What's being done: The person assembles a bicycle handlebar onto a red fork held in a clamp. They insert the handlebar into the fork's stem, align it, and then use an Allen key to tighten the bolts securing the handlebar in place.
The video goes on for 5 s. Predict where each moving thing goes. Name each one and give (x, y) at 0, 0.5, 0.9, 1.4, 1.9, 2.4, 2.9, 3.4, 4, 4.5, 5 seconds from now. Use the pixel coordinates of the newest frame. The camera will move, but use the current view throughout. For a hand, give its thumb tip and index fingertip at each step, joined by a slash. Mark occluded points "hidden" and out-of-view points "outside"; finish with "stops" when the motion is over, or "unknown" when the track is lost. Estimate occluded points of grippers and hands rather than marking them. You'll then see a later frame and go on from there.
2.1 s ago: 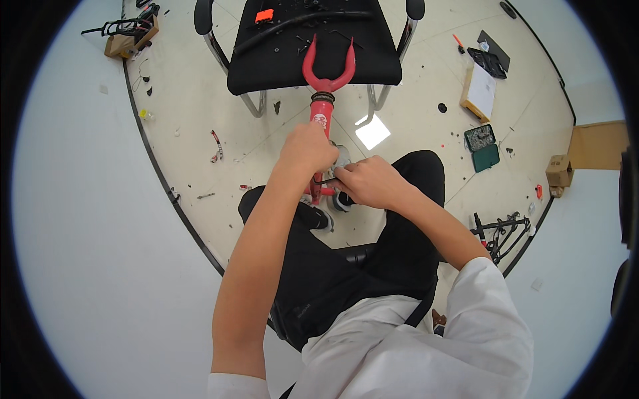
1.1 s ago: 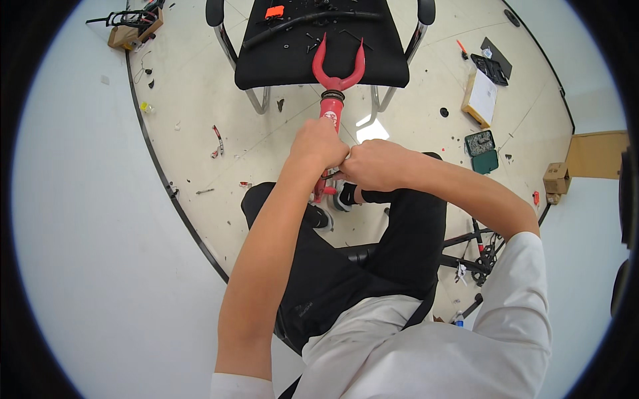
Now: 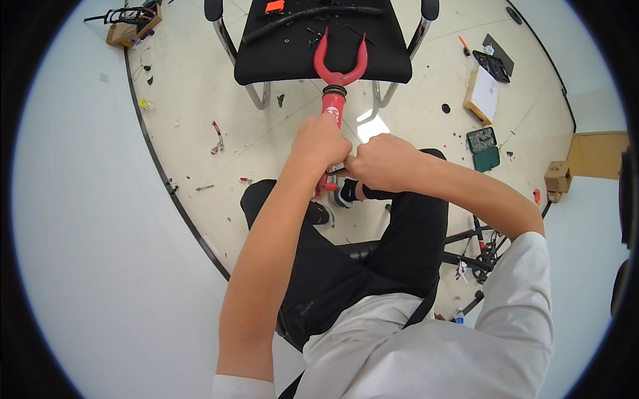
red bicycle frame with fork: (332, 108) (331, 108) (332, 108) (333, 109) (332, 114) (332, 114) (332, 114) (330, 102) (331, 105) (322, 121) (307, 140)
black Allen key: (337, 171) (336, 172) (334, 173) (336, 170) (338, 178) (338, 179) (336, 176) (335, 174) (331, 179) (331, 180) (320, 195)
left hand: (337, 147)/(329, 139) (338, 140)/(326, 138) (338, 142)/(325, 141) (345, 139)/(329, 140) (325, 170)/(326, 174) (326, 170)/(328, 171) (322, 165)/(322, 169) (340, 137)/(327, 126) (338, 138)/(325, 131) (342, 79)/(314, 87) (324, 55)/(304, 67)
right hand: (357, 182)/(367, 168) (350, 175)/(367, 168) (360, 173)/(365, 170) (343, 176)/(364, 172) (354, 184)/(363, 179) (344, 185)/(362, 184) (361, 182)/(365, 178) (358, 181)/(358, 178) (334, 187)/(353, 184) (330, 187)/(345, 185) (319, 197)/(337, 198)

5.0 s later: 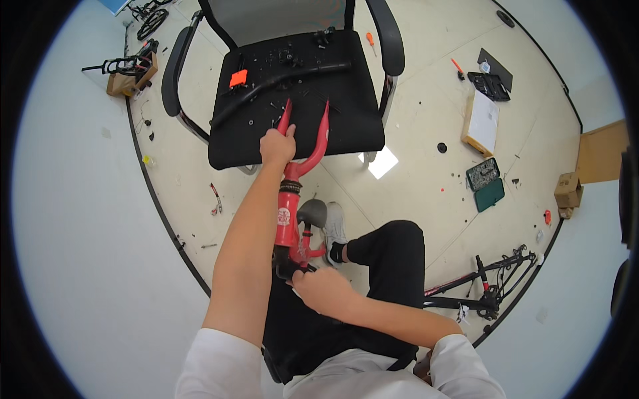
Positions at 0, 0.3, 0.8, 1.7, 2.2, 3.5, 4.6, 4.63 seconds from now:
red bicycle frame with fork: (287, 216) (288, 215) (294, 216) (295, 216) (288, 251) (284, 249) (282, 227) (281, 226)
black Allen key: (291, 282) (294, 280) (299, 279) (308, 285) (334, 170) (341, 159) (353, 102) (351, 100)
left hand: (293, 125)/(277, 138) (294, 123)/(279, 135) (298, 123)/(285, 136) (298, 124)/(285, 137) (295, 145)/(283, 155) (295, 283)/(275, 255) (301, 274)/(280, 254) (301, 276)/(281, 255)
right hand: (289, 285)/(308, 283) (293, 284)/(312, 282) (300, 283)/(317, 281) (310, 289)/(327, 288) (316, 172)/(321, 180) (324, 164)/(328, 169) (355, 110)/(363, 110) (353, 107)/(361, 106)

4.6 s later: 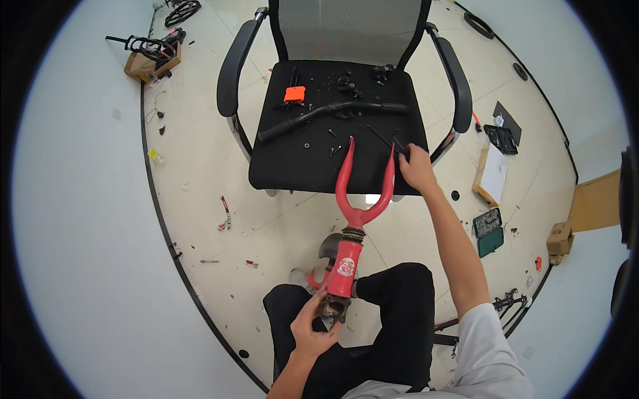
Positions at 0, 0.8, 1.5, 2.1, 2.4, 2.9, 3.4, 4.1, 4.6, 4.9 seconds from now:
black handlebar: (333, 107) (333, 107) (333, 107) (332, 109) (326, 233) (321, 262) (327, 275) (329, 271) (329, 270) (335, 271)
black stem faceplate: (344, 83) (356, 108) (398, 173) stops
left hand: (340, 313)/(322, 292) (336, 319)/(330, 300) (328, 312)/(321, 293) (287, 294)/(284, 282) (272, 262)/(242, 247) (246, 291)/(211, 274) (259, 281)/(257, 274) (270, 266)/(255, 262) (266, 259)/(257, 259) (274, 258)/(263, 264)
right hand: (401, 153)/(407, 152) (349, 110)/(356, 110) (397, 137)/(404, 125) (384, 122)/(391, 111) (403, 244)/(414, 234) (388, 304)/(397, 288) (387, 301)/(388, 291) (379, 299)/(393, 290) (387, 289)/(397, 287) (394, 290)/(402, 286)

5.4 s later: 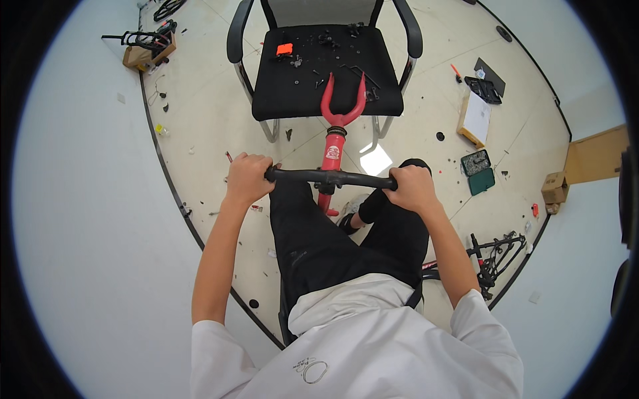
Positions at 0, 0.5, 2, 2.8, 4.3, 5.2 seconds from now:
black handlebar: (329, 178) (353, 165) (327, 179) (325, 178) (328, 171) (330, 183)
black stem faceplate: (371, 95) (371, 95) (371, 95) (371, 95) (371, 95) (385, 99)
left hand: (278, 165)/(262, 173) (302, 213)/(289, 202) (275, 184)/(266, 179) (273, 173)/(270, 174) (314, 183)/(320, 165) (325, 193)/(331, 173)
right hand: (387, 190)/(396, 185) (413, 116)/(416, 102) (378, 198)/(395, 194) (377, 193)/(393, 188) (366, 193)/(383, 180) (380, 102)/(386, 97)

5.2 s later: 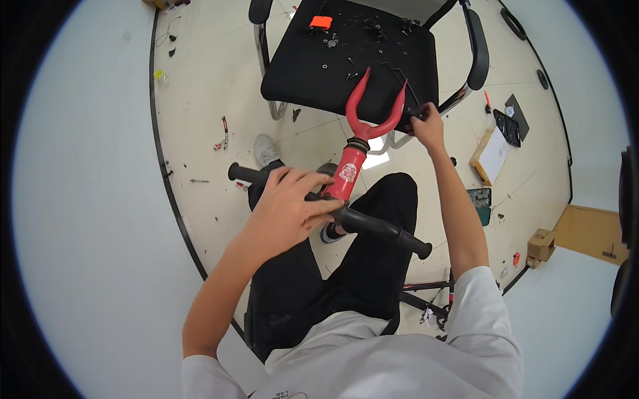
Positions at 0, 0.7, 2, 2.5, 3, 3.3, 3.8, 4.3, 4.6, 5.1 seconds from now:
black handlebar: (335, 210) (333, 196) (328, 191) (332, 191) (343, 198) (345, 201) (345, 202) (343, 200) (346, 208) (343, 210)
black stem faceplate: (417, 114) (347, 177) (333, 196) (336, 195) (344, 202) (347, 203) (349, 205) (343, 202) (340, 208) (333, 205)
left hand: (326, 221)/(340, 200) (330, 206)/(325, 192) (326, 208)/(319, 198) (328, 207)/(321, 198) (336, 214)/(328, 203) (338, 218)/(330, 208) (338, 217)/(329, 206) (338, 217)/(329, 207) (339, 223)/(329, 211) (342, 239)/(337, 222)
right hand: (411, 116)/(418, 112) (353, 180)/(345, 166) (340, 201)/(341, 183) (341, 208)/(344, 183) (348, 214)/(349, 180) (349, 218)/(351, 182) (355, 218)/(352, 183) (348, 221)/(349, 182) (365, 126)/(362, 100) (368, 71)/(365, 67)

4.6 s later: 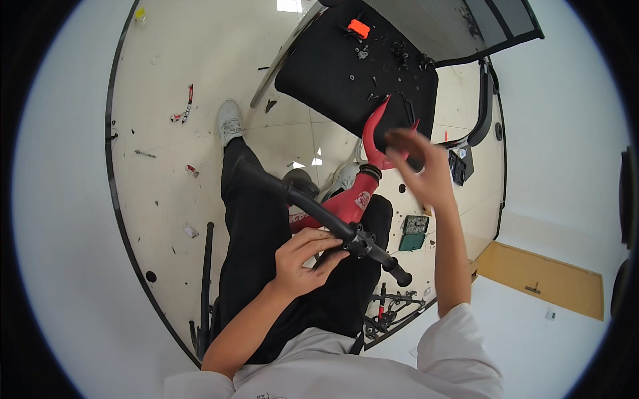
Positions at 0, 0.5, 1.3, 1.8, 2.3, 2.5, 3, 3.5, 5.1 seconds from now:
black stem faceplate: (360, 242) (360, 244) (349, 237) (357, 243) (357, 237) (357, 237) (359, 238) (359, 237) (346, 233)
small black bolt: hidden (376, 93) (356, 225) (357, 225) (358, 226) (359, 226) (363, 228) hidden hidden
left hand: (343, 252)/(339, 240) (346, 269)/(355, 256) (336, 257)/(348, 236) (339, 257)/(350, 239) (330, 255)/(332, 241) (332, 255)/(333, 240) (331, 253)/(332, 241) (353, 241)/(347, 232) (349, 214)/(345, 210)
right hand: (389, 161)/(391, 134) (380, 95)/(378, 90) (370, 227)/(364, 214) (360, 231)/(358, 222) (370, 233)/(367, 222) (371, 233)/(369, 224) (368, 230)/(374, 228) (369, 216)/(382, 215) (372, 233)/(372, 223)

